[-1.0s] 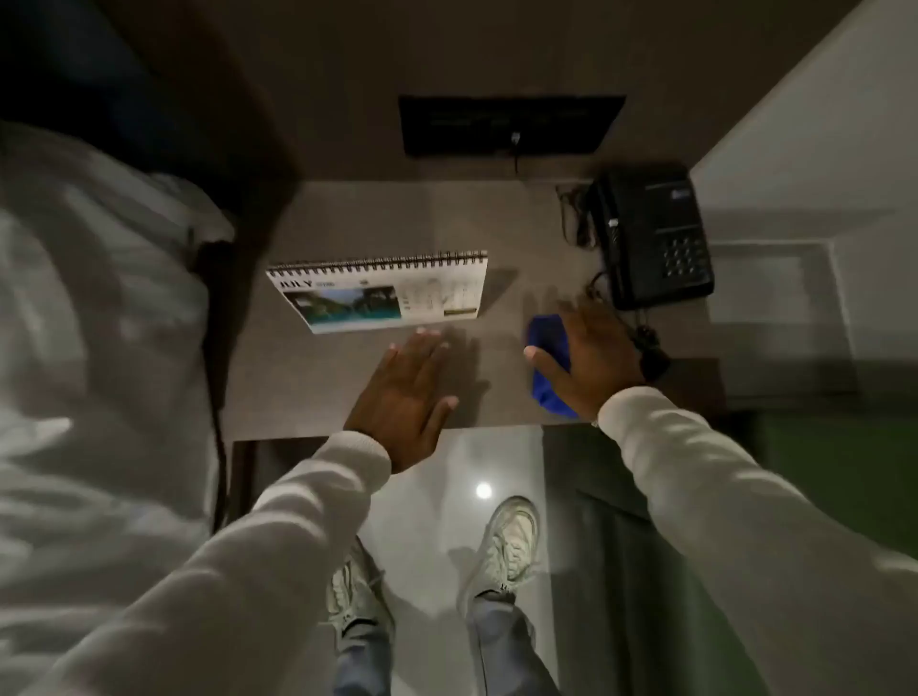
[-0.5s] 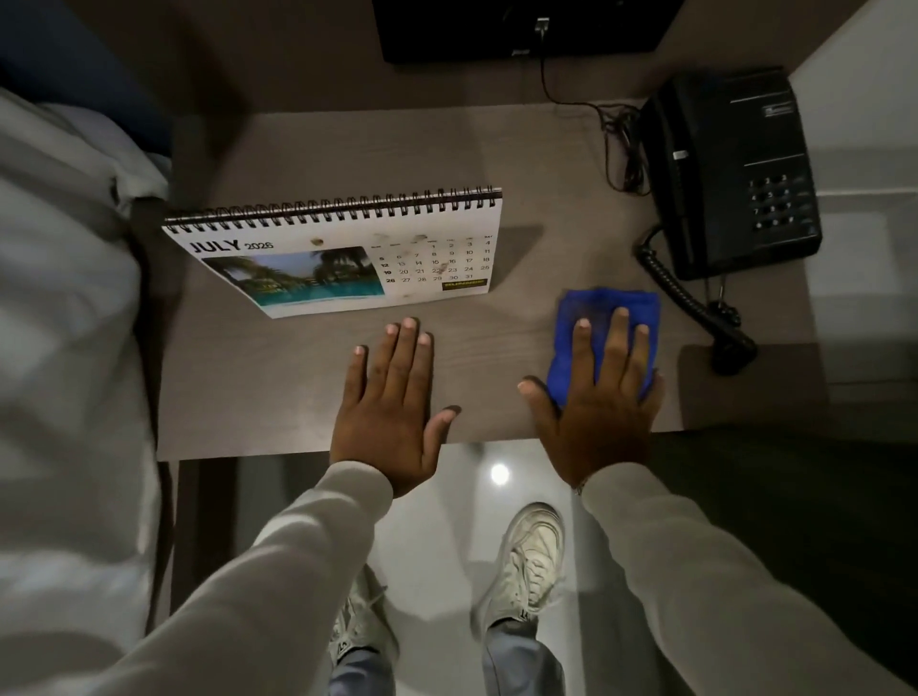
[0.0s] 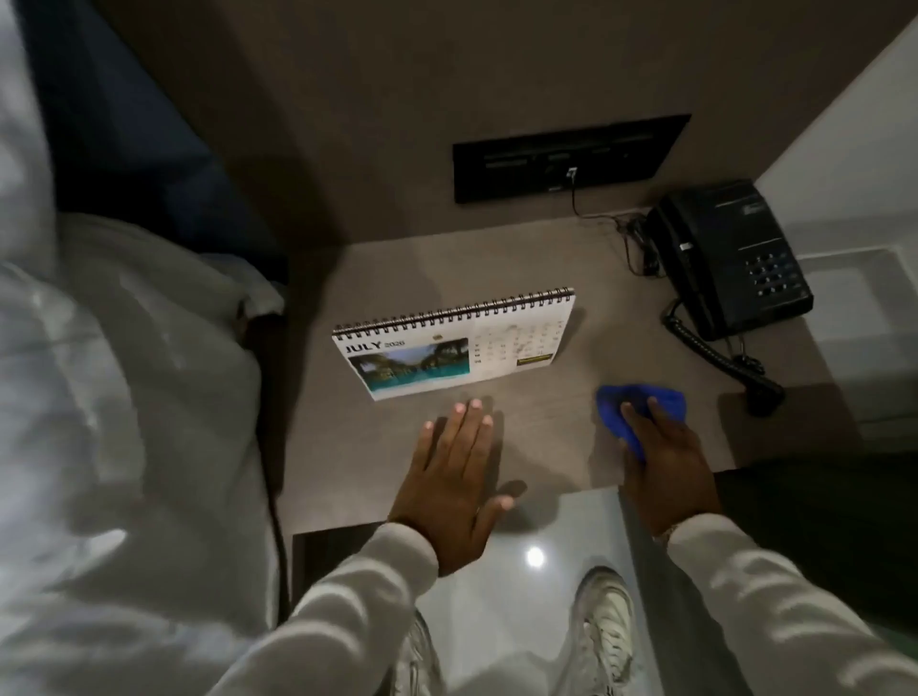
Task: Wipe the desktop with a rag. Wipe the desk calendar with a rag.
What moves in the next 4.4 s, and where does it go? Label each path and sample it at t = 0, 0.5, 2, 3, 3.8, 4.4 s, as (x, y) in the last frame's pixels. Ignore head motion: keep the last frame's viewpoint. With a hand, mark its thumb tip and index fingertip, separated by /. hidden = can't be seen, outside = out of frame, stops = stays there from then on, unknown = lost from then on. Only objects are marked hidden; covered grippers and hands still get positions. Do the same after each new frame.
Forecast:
blue rag: (638, 412) (523, 395) (487, 351) (448, 373) (577, 320) (520, 373)
spiral-bound desk calendar: (459, 346) (463, 342) (460, 328) (471, 332) (484, 333) (496, 328)
left hand: (508, 492)/(487, 421) (424, 371)/(431, 273) (419, 371)/(467, 282) (414, 380)/(472, 284) (445, 375)/(506, 282) (468, 377)/(511, 278)
right hand: (625, 459)/(632, 416) (516, 404)/(559, 365) (458, 357)/(499, 332) (420, 393)/(451, 354) (538, 337)/(578, 311) (508, 397)/(500, 366)

